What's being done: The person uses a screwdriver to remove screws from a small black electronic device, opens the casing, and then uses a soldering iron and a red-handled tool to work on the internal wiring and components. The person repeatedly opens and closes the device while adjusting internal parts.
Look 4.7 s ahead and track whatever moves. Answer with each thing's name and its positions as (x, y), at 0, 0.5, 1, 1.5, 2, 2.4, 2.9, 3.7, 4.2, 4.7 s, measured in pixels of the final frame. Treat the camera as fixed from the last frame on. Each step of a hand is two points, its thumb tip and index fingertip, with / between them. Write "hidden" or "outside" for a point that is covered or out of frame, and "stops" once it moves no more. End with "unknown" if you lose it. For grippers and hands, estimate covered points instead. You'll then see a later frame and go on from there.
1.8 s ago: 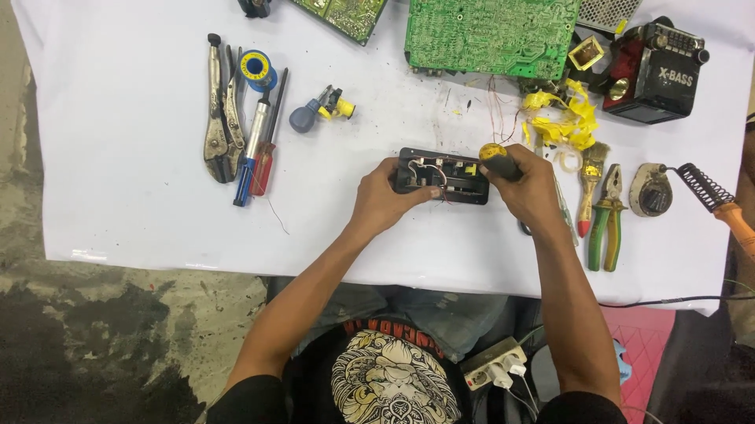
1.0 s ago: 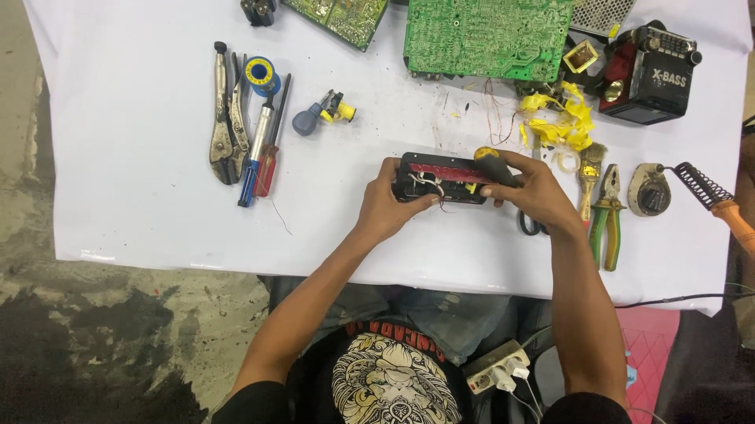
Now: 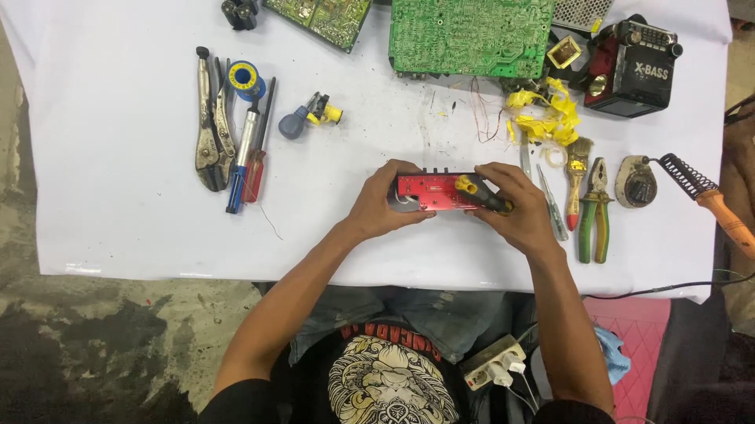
yellow and black screwdriver: (493, 199) (488, 223) (487, 231) (607, 181) (639, 194) (618, 171) (563, 151) (575, 162) (573, 164) (565, 155)
left hand: (432, 217)/(417, 175) (423, 220)/(422, 198) (423, 222)/(431, 192) (418, 216)/(443, 192) (404, 199)/(451, 198) (415, 203)/(454, 193) (421, 214)/(452, 201) (427, 219)/(459, 204) (426, 220)/(457, 205) (425, 220)/(453, 202)
right hand: (473, 213)/(476, 168) (476, 222)/(468, 195) (471, 225)/(465, 201) (644, 179)/(608, 162) (681, 203)/(665, 168) (628, 169)/(612, 162) (564, 151)/(553, 138) (557, 159)/(593, 133) (548, 162)/(582, 134) (542, 157)/(573, 131)

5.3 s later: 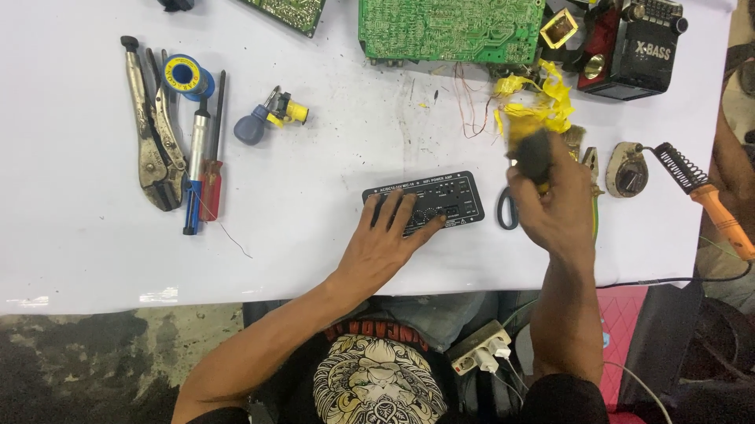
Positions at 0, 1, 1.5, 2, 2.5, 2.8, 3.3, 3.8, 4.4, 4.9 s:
yellow and black screwdriver: (533, 159) (487, 201) (490, 203) (540, 185) (582, 228) (551, 251) (503, 280) (497, 279) (498, 280) (551, 271)
left hand: (411, 235)/(441, 216) (424, 255)/(425, 214) (419, 229)/(395, 194) (413, 213)/(409, 188) (411, 196)/(407, 174) (410, 194)/(404, 172) (408, 195)/(403, 173) (410, 194)/(405, 174) (405, 193)/(404, 173) (403, 191)/(403, 171)
right hand: (520, 171)/(523, 153) (459, 202)/(463, 192) (455, 201)/(461, 187) (510, 185)/(514, 166) (601, 226)/(590, 199) (560, 250)/(569, 227) (496, 280)/(521, 269) (489, 276)/(512, 271) (489, 274)/(513, 269) (562, 275)/(578, 265)

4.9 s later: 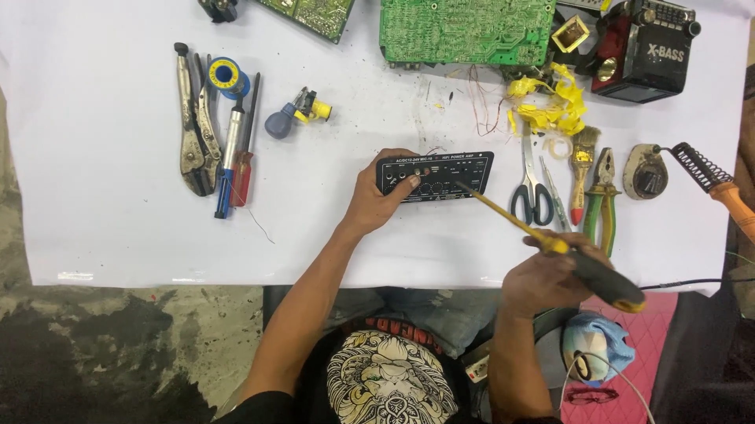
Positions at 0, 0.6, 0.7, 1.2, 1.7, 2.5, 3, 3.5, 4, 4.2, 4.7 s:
yellow and black screwdriver: (557, 246) (631, 224) (622, 225) (564, 218) (561, 198) (580, 207) stops
clear-handled tester screwdriver: (556, 196) (556, 196) (556, 196) (556, 196) (556, 196) (551, 184) (566, 181) (550, 200) (548, 189) stops
left hand: (416, 178)/(416, 159) (414, 180)/(419, 159) (414, 179)/(419, 158) (412, 182)/(417, 162) (409, 178)/(410, 156) (411, 177)/(412, 158) (411, 174)/(411, 153) (409, 172)/(409, 155) (407, 177)/(407, 152) (405, 188)/(409, 155) (395, 190)/(405, 159)
right hand: (572, 258)/(589, 249) (589, 201)/(600, 203) (587, 206)/(595, 207) (589, 247)/(562, 221) (575, 218)/(573, 199) (550, 212)/(566, 205) (562, 203)/(573, 198) (553, 194)/(552, 182) (456, 183)/(487, 142) (451, 189)/(466, 155) (454, 194)/(463, 167)

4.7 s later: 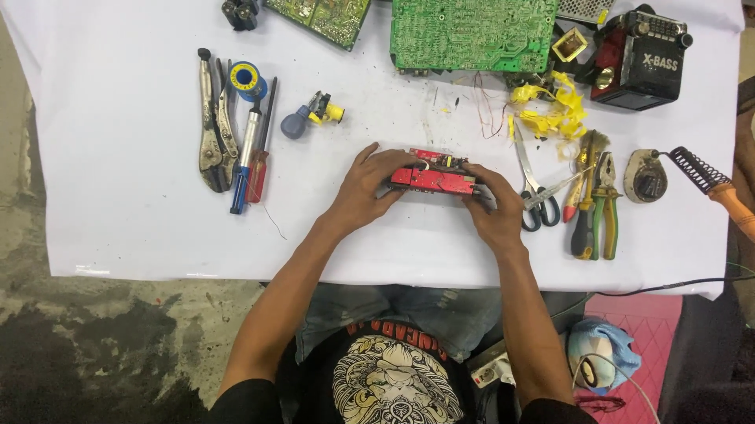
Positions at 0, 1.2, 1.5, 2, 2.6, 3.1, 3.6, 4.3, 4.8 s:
small black amplifier module with red circuit board: (433, 175) (427, 193) (423, 180) stops
red-handled screwdriver: (261, 150) (261, 150) (261, 150) (261, 150) (272, 149) (274, 152) (273, 151) (270, 150) (296, 168)
left hand: (405, 189)/(414, 158) (405, 212)/(410, 177) (396, 196)/(404, 166) (280, 169)/(261, 155) (265, 164)/(262, 169) (248, 156)/(233, 155) (283, 178)/(260, 177) (267, 166)/(248, 159) (293, 166)/(281, 149)
right hand: (461, 194)/(470, 167) (461, 216)/(479, 194) (456, 202)/(470, 179) (547, 203)/(553, 192) (547, 208)/(544, 200) (544, 206)/(549, 193) (538, 208)/(544, 191) (554, 209)/(557, 186) (547, 200)/(542, 184)

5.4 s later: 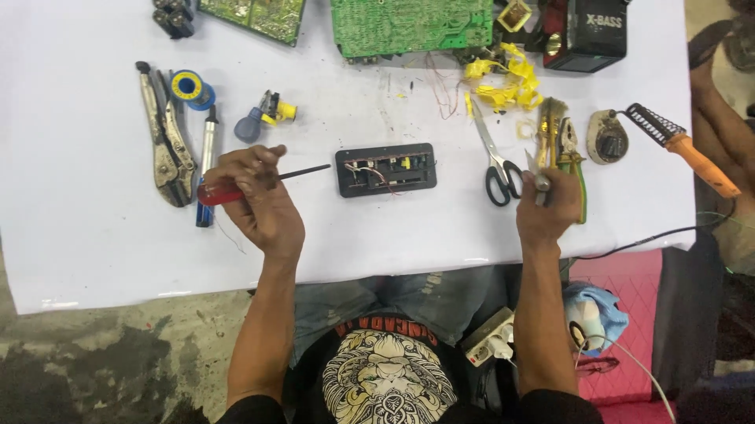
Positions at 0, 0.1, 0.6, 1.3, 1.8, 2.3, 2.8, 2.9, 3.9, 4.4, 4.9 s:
clear-handled tester screwdriver: (537, 177) (537, 192) (439, 199) (428, 193) (430, 196) (432, 197) (439, 199) (438, 199) (448, 202) stops
red-handled screwdriver: (257, 185) (258, 186) (327, 192) (362, 201) (355, 204) (360, 208) (359, 216) (360, 216) (360, 238) stops
left hand: (236, 180)/(248, 180) (241, 183)/(255, 180) (329, 193)/(336, 188) (374, 206)/(372, 195) (379, 194)/(368, 187) (387, 199)/(378, 191) (386, 203)/(377, 198) (386, 203)/(377, 199) (384, 229)/(372, 220) stops
right hand: (527, 169)/(544, 171) (539, 192)/(556, 191) (442, 203)/(448, 202) (424, 202)/(427, 190) (424, 205)/(428, 193) (430, 208)/(431, 190) (429, 197)/(428, 190) (430, 198)/(430, 189) (442, 197)/(440, 195) stops

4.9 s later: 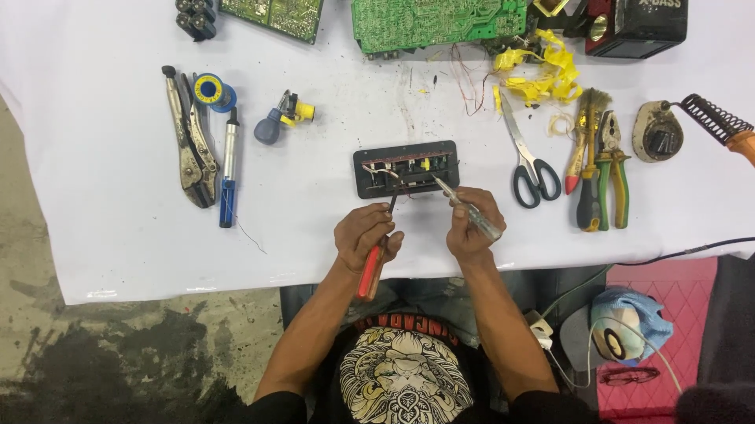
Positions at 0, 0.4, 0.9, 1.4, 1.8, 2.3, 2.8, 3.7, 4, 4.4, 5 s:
clear-handled tester screwdriver: (468, 208) (473, 205) (476, 204) (465, 216) (452, 208) (440, 212) (451, 216) (455, 209) (470, 215) (471, 204) (478, 202)
right hand: (461, 205)/(460, 198) (465, 203)/(462, 195) (472, 204)/(469, 194) (458, 217)/(459, 204) (439, 207)/(442, 196) (427, 214)/(432, 201) (442, 214)/(442, 207) (445, 208)/(445, 198) (466, 215)/(462, 204) (465, 202)/(464, 194) (471, 201)/(472, 193)

